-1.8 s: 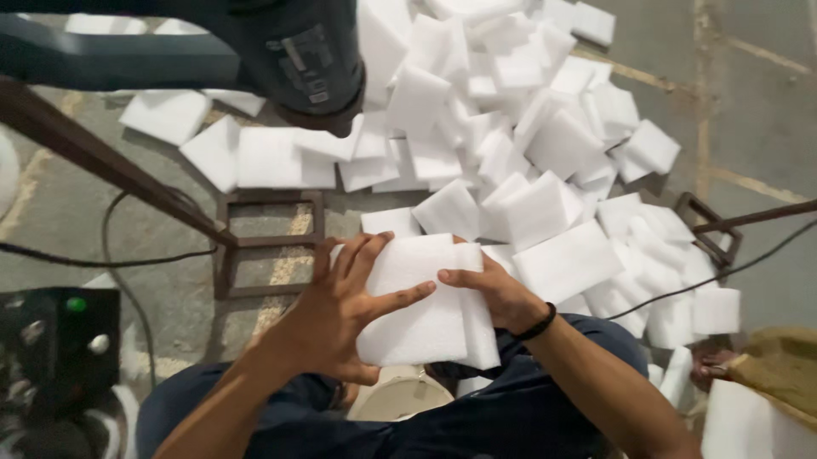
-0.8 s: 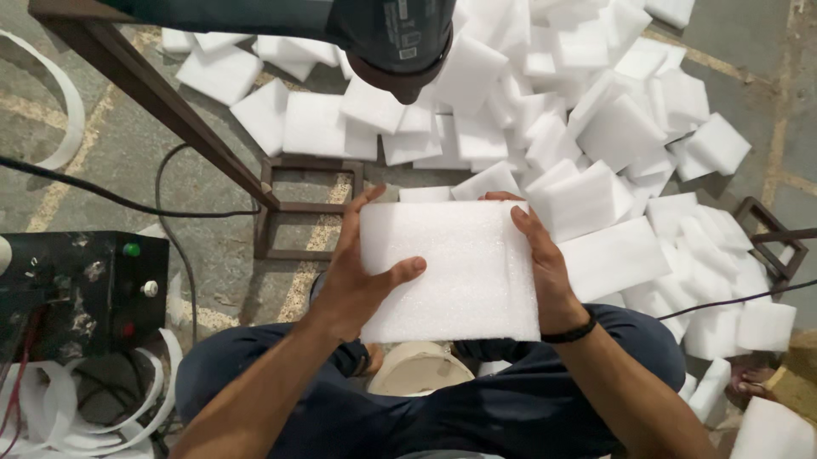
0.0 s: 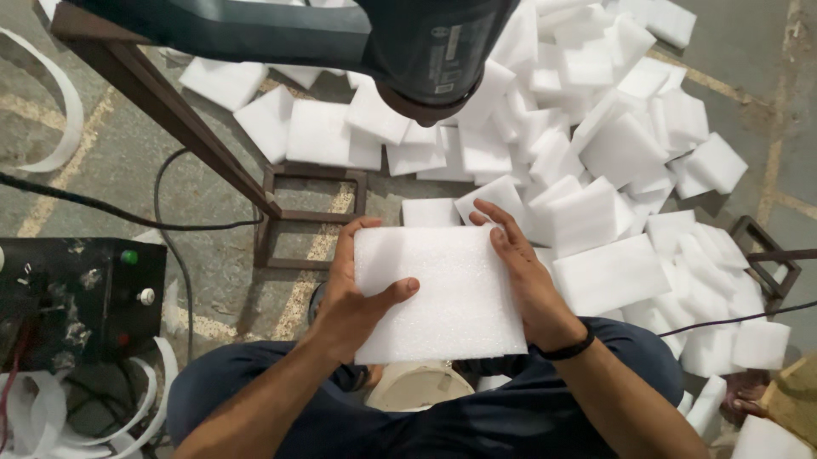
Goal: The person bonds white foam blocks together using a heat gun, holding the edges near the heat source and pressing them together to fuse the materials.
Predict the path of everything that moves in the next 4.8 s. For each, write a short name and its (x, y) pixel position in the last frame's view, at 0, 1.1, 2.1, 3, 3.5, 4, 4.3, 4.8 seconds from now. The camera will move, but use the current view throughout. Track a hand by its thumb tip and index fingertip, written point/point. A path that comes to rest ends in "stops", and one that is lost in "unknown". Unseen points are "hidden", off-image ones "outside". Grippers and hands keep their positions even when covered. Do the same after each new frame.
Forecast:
white rectangular foam block: (434, 293) (383, 154) (379, 221) (430, 269) (455, 279) (473, 275) (472, 284) (434, 357)
white square foam block: (513, 293) (457, 155) (375, 196) (435, 239) (433, 244) (430, 266) (413, 314) (386, 392)
white square foam block: hidden hidden hidden hidden (588, 136) (626, 169) (577, 242) (514, 296)
left hand: (419, 285)/(378, 220) (361, 148)/(322, 101) (372, 259)/(375, 222) (398, 277)/(408, 246) (418, 286)/(432, 264) (451, 262)/(445, 232) (456, 228)/(453, 206) (461, 274)/(445, 260)
right hand: (495, 229)/(476, 207) (463, 78)/(433, 74) (595, 198)/(607, 171) (558, 302)/(587, 279) (535, 175)/(557, 150) (671, 164)/(716, 132) (619, 201)/(594, 171) (496, 294)/(471, 239)

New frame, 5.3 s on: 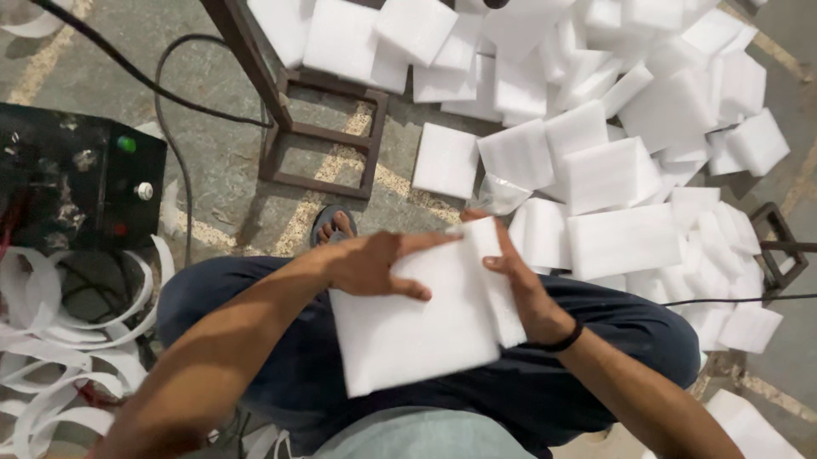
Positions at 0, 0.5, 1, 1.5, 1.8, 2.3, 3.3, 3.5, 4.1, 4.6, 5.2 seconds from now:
white rectangular foam block: (415, 319) (418, 304) (410, 279) (417, 153) (422, 152) (453, 237) (518, 302) (518, 317) (504, 284) (518, 231) (514, 157)
white square foam block: (350, 347) (346, 338) (333, 311) (357, 208) (356, 207) (386, 273) hidden hidden hidden hidden hidden
white square foam block: (494, 283) (501, 274) (495, 249) (498, 117) (498, 123) (524, 204) hidden hidden hidden (439, 213) (444, 153)
left hand: (425, 306)/(451, 242) (429, 284)/(452, 211) (430, 239)/(452, 191) (414, 104)/(439, 59) (419, 102)/(439, 57) (460, 200)/(485, 150) unknown
right hand: (485, 266)/(466, 217) (484, 243)/(470, 203) (476, 214)/(470, 175) (530, 25)/(454, 43) (515, 28)/(464, 46) (534, 150)/(505, 125) (475, 245)/(474, 208) (455, 246)/(452, 219) (500, 205)/(482, 203) (517, 129)/(529, 180) (525, 55)/(533, 94)

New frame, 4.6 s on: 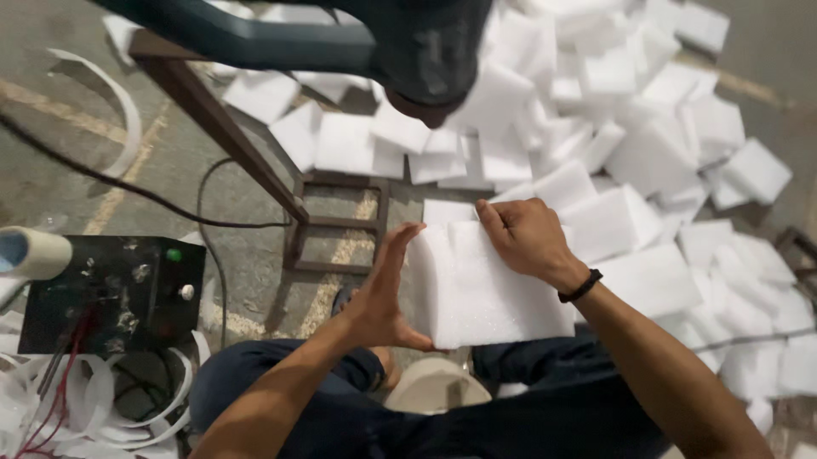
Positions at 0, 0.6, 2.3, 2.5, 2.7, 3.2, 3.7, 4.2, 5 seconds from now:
white rectangular foam block: (498, 287) (484, 228) outside outside stops
white square foam block: (424, 283) (421, 232) outside outside outside hidden hidden hidden hidden
white rectangular foam block: (603, 223) (603, 223) (603, 223) (603, 223) (603, 223) (603, 223) (587, 221) (546, 216) (600, 231)
left hand: (439, 354)/(413, 226) (441, 296)/(407, 172) (336, 358)/(367, 301) (349, 367)/(375, 302) (368, 373)/(386, 304) (407, 383)/(416, 314) (416, 380)/(428, 317) (430, 368)/(445, 306) (433, 369)/(449, 306)
right hand: (478, 202)/(500, 241) (470, 147)/(486, 173) outside outside outside (585, 247)/(630, 217) (584, 228)/(626, 212) (551, 220)/(579, 200) (629, 247)/(621, 244)

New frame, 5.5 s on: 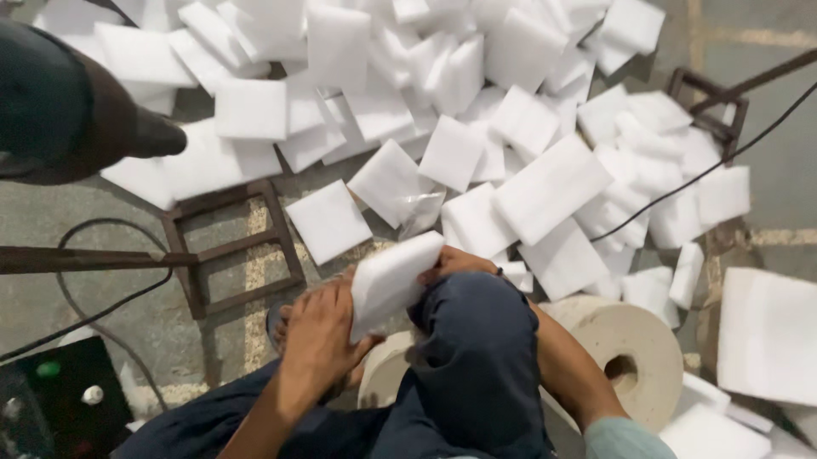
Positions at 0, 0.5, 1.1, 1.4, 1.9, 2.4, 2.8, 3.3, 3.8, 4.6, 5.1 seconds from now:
white rectangular foam block: (393, 280) (359, 258) (275, 253) (301, 283) (298, 307) (276, 305) (283, 301) (272, 287) (209, 191) (295, 273) (291, 281)
white square foam block: (451, 153) (464, 145) (421, 140) (367, 253) (374, 273) (328, 282) (325, 284) (307, 265) (299, 158) (331, 268) (269, 253)
left hand: (374, 339)/(351, 264) (339, 276)/(312, 246) (253, 287)/(232, 264) (271, 302)/(243, 249) (286, 301)/(225, 244) (260, 296)/(220, 253) (263, 293)/(220, 256) (260, 276)/(217, 243) (189, 182)/(170, 156) (287, 281)/(217, 222) (280, 310)/(265, 280)
right hand: (431, 289)/(415, 272) (447, 157)/(483, 148) (435, 134)/(429, 116) (397, 220)/(372, 160) (373, 222)/(351, 185) (319, 220)/(314, 189) (322, 228)/(315, 191) (302, 203)/(305, 173) (269, 57)/(250, 56) (373, 184)/(370, 167) (497, 122)/(513, 100)

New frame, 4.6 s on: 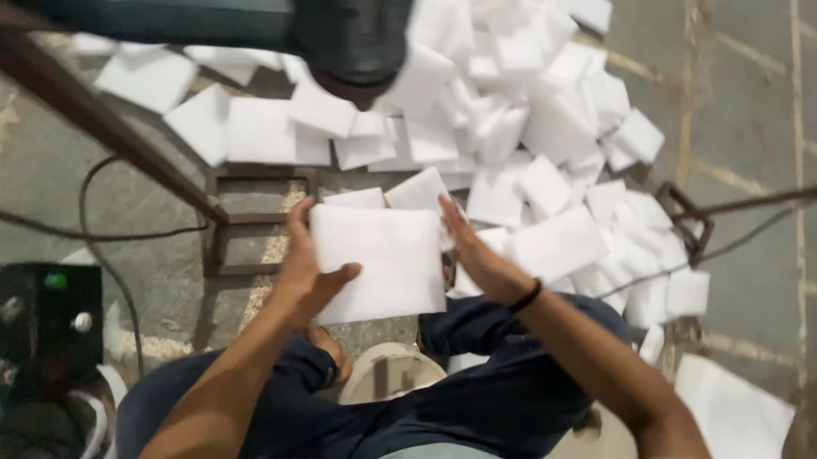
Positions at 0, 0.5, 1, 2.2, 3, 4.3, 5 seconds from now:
white rectangular foam block: (377, 261) (346, 272) (412, 288) (422, 304) (402, 316) (382, 192) (435, 232)
white square foam block: (435, 261) (343, 244) (392, 261) (385, 377) (357, 372) (336, 253) hidden
white square foam block: (504, 134) (504, 134) (504, 134) (491, 226) (471, 261) (445, 150) hidden
left hand: (365, 266)/(311, 198) (330, 295)/(322, 264) (383, 295)/(378, 267) (421, 240)/(407, 209) (419, 250)/(420, 218) (382, 132)/(382, 119) (393, 222)/(356, 186)
right hand: (461, 205)/(444, 192) (539, 189)/(554, 175) (526, 154)/(537, 113) (503, 232)/(475, 215) (440, 254)/(422, 210) (417, 88)/(386, 91) (460, 188)/(452, 175)

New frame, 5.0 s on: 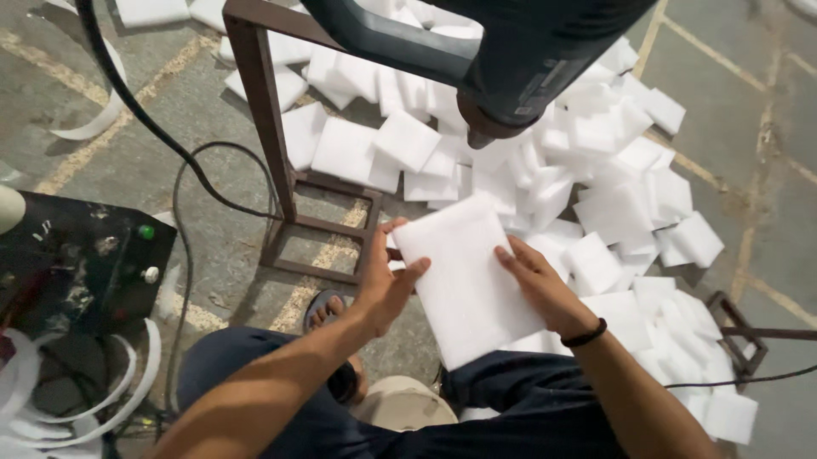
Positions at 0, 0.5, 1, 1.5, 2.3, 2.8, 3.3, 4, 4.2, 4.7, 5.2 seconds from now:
white rectangular foam block: (470, 280) (458, 322) (497, 257) (502, 309) (629, 275) (667, 302) (683, 253) (771, 418) outside outside hidden
left hand: (431, 261)/(403, 219) (436, 261)/(434, 213) (457, 172)/(465, 162) (450, 247)/(449, 210) (423, 218)/(399, 174) unknown
right hand: (503, 244)/(496, 230) (473, 261)/(462, 246) (512, 188)/(506, 188) (476, 246)/(480, 242) (619, 299)/(612, 278) (636, 318)/(647, 291) (681, 307)/(718, 306) outside/(800, 448) outside outside (556, 290)/(571, 271)

